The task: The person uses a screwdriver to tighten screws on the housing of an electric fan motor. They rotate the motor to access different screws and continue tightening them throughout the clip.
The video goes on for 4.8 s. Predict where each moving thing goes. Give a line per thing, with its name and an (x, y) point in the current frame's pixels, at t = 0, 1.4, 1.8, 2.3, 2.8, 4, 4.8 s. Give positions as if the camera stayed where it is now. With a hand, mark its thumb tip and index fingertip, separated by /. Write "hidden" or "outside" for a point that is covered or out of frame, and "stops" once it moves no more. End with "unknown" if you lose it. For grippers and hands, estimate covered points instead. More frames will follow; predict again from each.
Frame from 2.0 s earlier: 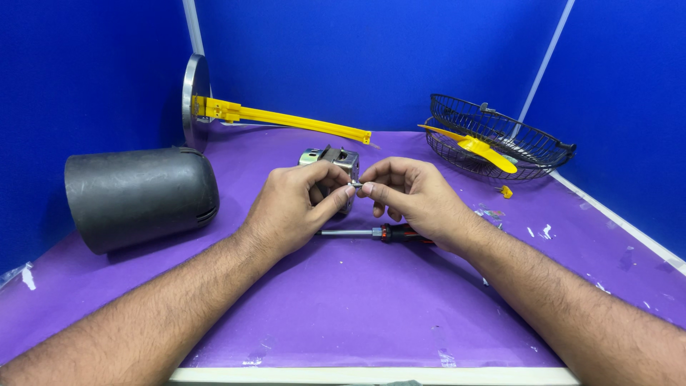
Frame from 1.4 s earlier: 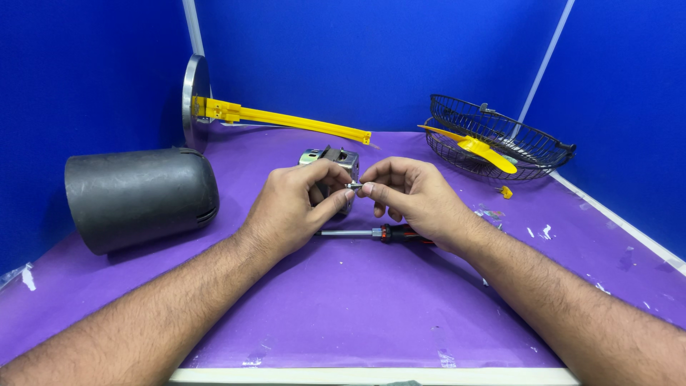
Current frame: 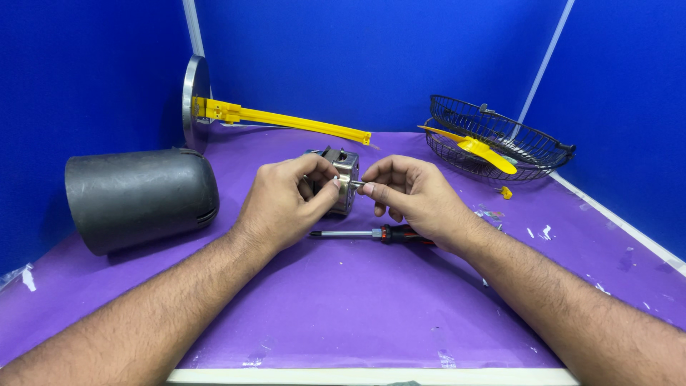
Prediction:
long metal screw: (357, 184) (346, 176) (343, 176) (340, 176) (338, 175) (329, 173) (328, 174)
small metal nut: (337, 178) (313, 168) (312, 166) (315, 166) (316, 167) hidden hidden
left hand: (333, 184)/(331, 177) (308, 173)/(309, 164) stops
right hand: (368, 189)/(364, 184) (358, 184)/(359, 178) (354, 183)/(358, 178) (351, 182)/(356, 176) (349, 182)/(353, 173) (341, 183)/(341, 173) (342, 184)/(343, 176)

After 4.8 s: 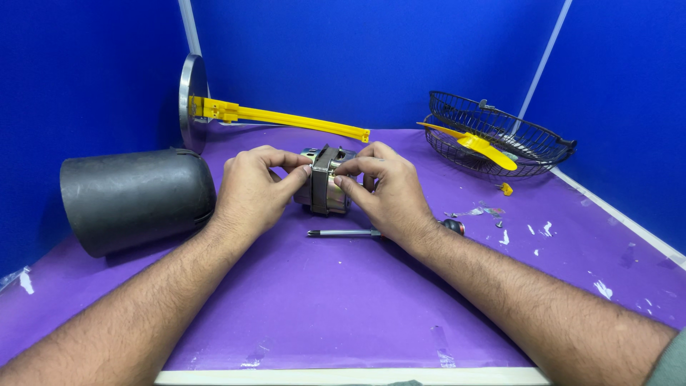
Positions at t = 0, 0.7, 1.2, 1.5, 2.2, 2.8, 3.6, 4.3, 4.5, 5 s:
left hand: (305, 170)/(304, 162) (309, 169)/(308, 165) (309, 171)/(308, 166) (309, 172)/(306, 167) (309, 170)/(303, 167) (310, 170)/(308, 168) (316, 177)/(309, 170) stops
right hand: (338, 180)/(339, 172) (338, 183)/(339, 173) (340, 184)/(338, 171) (339, 185)/(337, 172) (338, 186)/(337, 171) (339, 188)/(335, 171) (340, 187)/(338, 170) (337, 187)/(337, 169) (348, 171)/(334, 176) (351, 178)/(345, 177)

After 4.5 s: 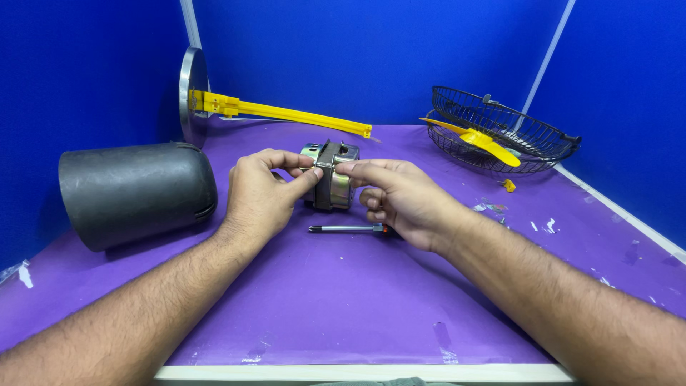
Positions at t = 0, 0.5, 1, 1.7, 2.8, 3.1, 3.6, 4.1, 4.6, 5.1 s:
red and black screwdriver: (385, 228) (385, 228) (385, 228) (389, 229) (420, 186) (416, 188) (413, 189) (413, 188) (413, 187) (408, 200)
right hand: (350, 167)/(335, 173) (352, 175)/(346, 174) (398, 138)/(392, 141) (405, 248)/(407, 233) (438, 204)/(435, 188) (435, 205)/(431, 188) (431, 205)/(429, 188) (430, 204)/(428, 187) (428, 210)/(428, 186) (428, 197)/(423, 227)

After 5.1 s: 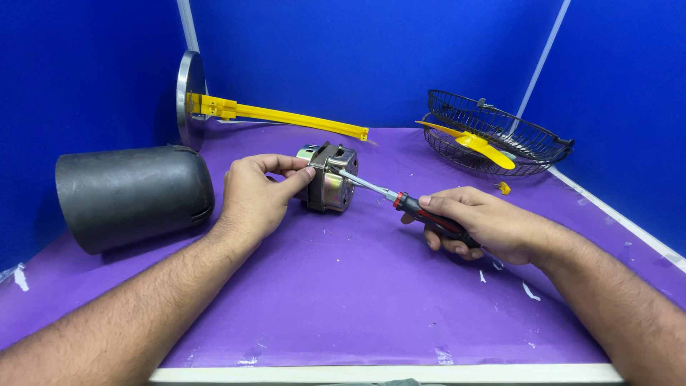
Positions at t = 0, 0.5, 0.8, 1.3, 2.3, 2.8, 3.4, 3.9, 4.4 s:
red and black screwdriver: (404, 202) (400, 233) (414, 186) (414, 192) (407, 192) (408, 187) stops
right hand: (425, 199)/(420, 229) (421, 226)/(421, 248) (431, 197)/(421, 198) (430, 203)/(425, 200) (424, 212)/(422, 197) (431, 200)/(431, 193) (433, 198)/(430, 194) (429, 203)/(436, 179) (429, 203)/(434, 180)

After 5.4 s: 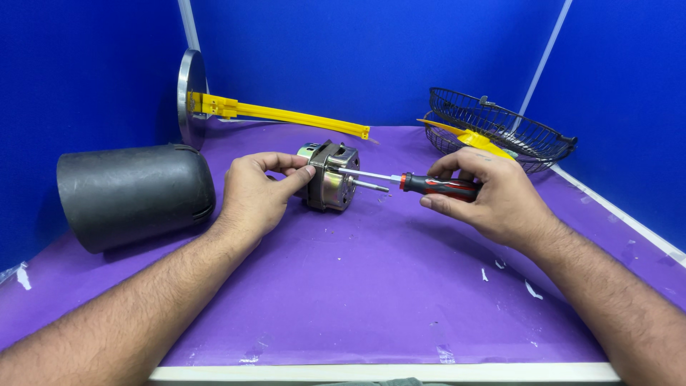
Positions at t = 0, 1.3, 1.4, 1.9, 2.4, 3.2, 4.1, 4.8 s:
red and black screwdriver: (408, 181) (406, 189) (407, 185) (406, 187) (408, 181) (395, 216) (412, 186) (412, 186)
right hand: (426, 202)/(435, 180) (425, 217)/(434, 186) (430, 205)/(443, 180) (427, 197)/(430, 195) (429, 199)/(445, 174) (419, 233)/(421, 212) (431, 206)/(442, 192) (430, 206)/(444, 190)

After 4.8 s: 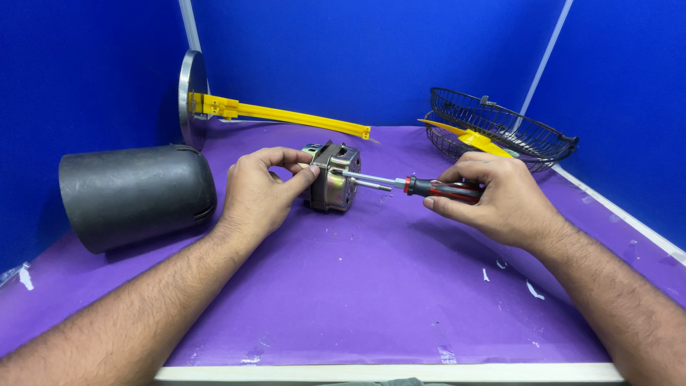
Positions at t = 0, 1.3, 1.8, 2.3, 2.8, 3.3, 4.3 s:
red and black screwdriver: (413, 186) (412, 184) (400, 184) (402, 182) (400, 177) (402, 175) (403, 166)
left hand: (312, 172)/(306, 161) (330, 145)/(337, 149) (312, 143)/(329, 147) stops
right hand: (430, 206)/(444, 190) (430, 205)/(441, 189) (429, 205)/(440, 181) (431, 203)/(434, 180) (428, 193)/(429, 168) (436, 192)/(446, 173) (455, 161)/(453, 155)

